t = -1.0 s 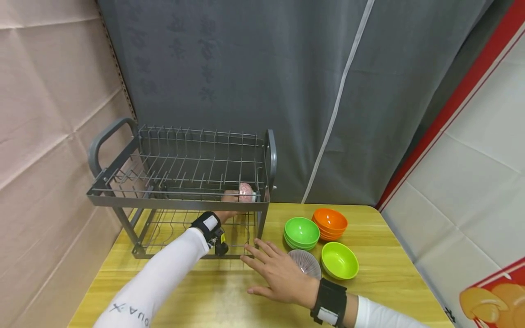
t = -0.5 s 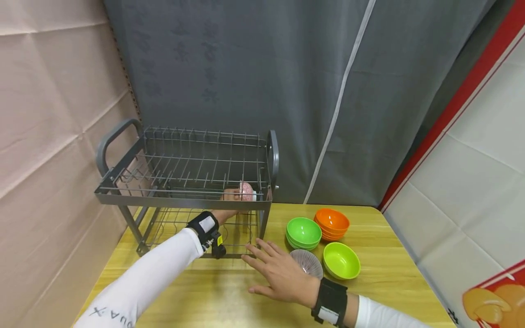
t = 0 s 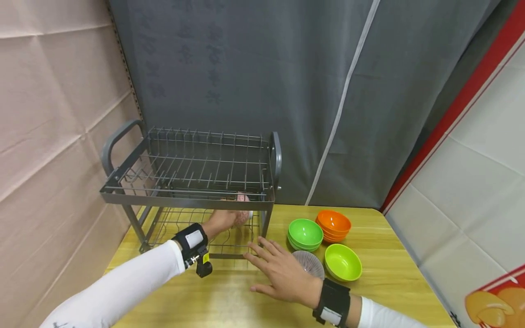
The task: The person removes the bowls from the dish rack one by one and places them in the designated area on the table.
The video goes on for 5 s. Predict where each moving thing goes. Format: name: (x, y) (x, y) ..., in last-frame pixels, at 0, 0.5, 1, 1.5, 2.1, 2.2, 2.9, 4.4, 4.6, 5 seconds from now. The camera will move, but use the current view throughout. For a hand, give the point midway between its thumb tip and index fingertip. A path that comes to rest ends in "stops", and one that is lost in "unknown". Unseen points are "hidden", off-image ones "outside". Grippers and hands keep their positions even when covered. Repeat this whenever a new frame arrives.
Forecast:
pink bowl with black-and-white floral interior: (243, 208) (244, 218) (240, 223) (232, 228) (232, 237) (233, 238) (237, 246) (270, 260) (272, 260) (281, 260)
left hand: (250, 210) (241, 213) (238, 235) (232, 248) (233, 260) (232, 262) (227, 273) (254, 279) (257, 280) (263, 279)
right hand: (247, 274) (248, 273) (248, 269) (242, 262) (236, 262) (236, 263) (246, 271) (279, 289) (282, 288) (291, 288)

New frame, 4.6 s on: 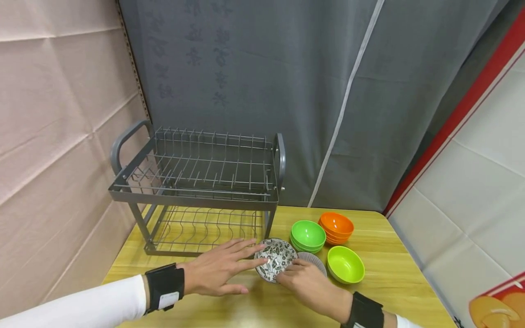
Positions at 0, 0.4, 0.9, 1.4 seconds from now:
pink bowl with black-and-white floral interior: (275, 260) (283, 260) (295, 258) (307, 263)
right hand: (284, 288) (293, 288) (304, 288) (315, 288)

